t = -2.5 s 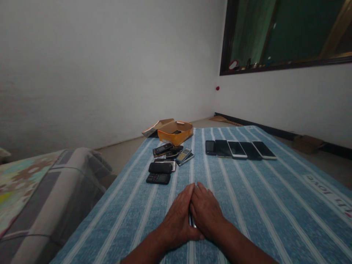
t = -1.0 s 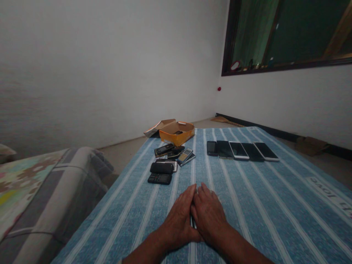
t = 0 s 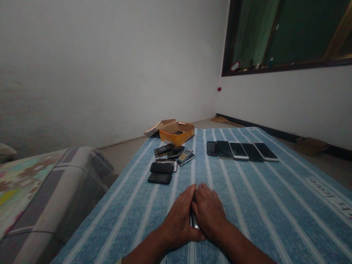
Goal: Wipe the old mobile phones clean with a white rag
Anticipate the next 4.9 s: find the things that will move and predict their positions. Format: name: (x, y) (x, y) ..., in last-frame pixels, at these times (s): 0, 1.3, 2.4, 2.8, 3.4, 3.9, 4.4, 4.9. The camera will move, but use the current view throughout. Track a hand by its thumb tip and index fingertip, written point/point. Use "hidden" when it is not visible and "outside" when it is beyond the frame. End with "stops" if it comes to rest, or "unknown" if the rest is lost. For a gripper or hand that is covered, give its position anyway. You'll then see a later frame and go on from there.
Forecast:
white rag: hidden hidden hidden hidden (208, 198) (203, 192) (202, 199) (202, 195)
dark gray rounded mobile phone: (194, 216) (195, 216) (193, 216) (198, 213) (201, 212) stops
left hand: (202, 241)/(195, 185) (201, 241)/(194, 186) (202, 240)/(194, 186) (203, 246)/(194, 186) (205, 245)/(195, 187) (205, 243)/(199, 189) (207, 245)/(201, 192) (205, 247)/(199, 191)
right hand: (194, 199)/(191, 189) (194, 200)/(190, 189) (194, 201)/(191, 189) (202, 203)/(197, 197) (211, 195)/(207, 200) (204, 189)/(199, 187) (201, 207)/(194, 196) (208, 193)/(205, 197)

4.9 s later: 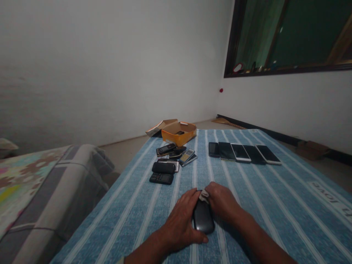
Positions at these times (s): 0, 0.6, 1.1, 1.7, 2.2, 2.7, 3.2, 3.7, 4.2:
white rag: (204, 196) (203, 196) (208, 208) (206, 206) (202, 204) (201, 197) (199, 196) hidden hidden
left hand: (207, 249)/(201, 192) (206, 249)/(202, 194) (208, 248)/(202, 195) (205, 247)/(201, 190) (207, 245)/(201, 190) (204, 245)/(201, 189) (204, 243)/(196, 186) (203, 241)/(195, 185) (202, 244)/(193, 186)
right hand: (210, 195)/(207, 198) (209, 201)/(204, 202) (208, 197)/(200, 196) (207, 197)/(201, 202) (204, 201)/(195, 184) (204, 197)/(196, 195) (202, 194)/(198, 198) (195, 195)/(189, 196) (193, 202)/(186, 196)

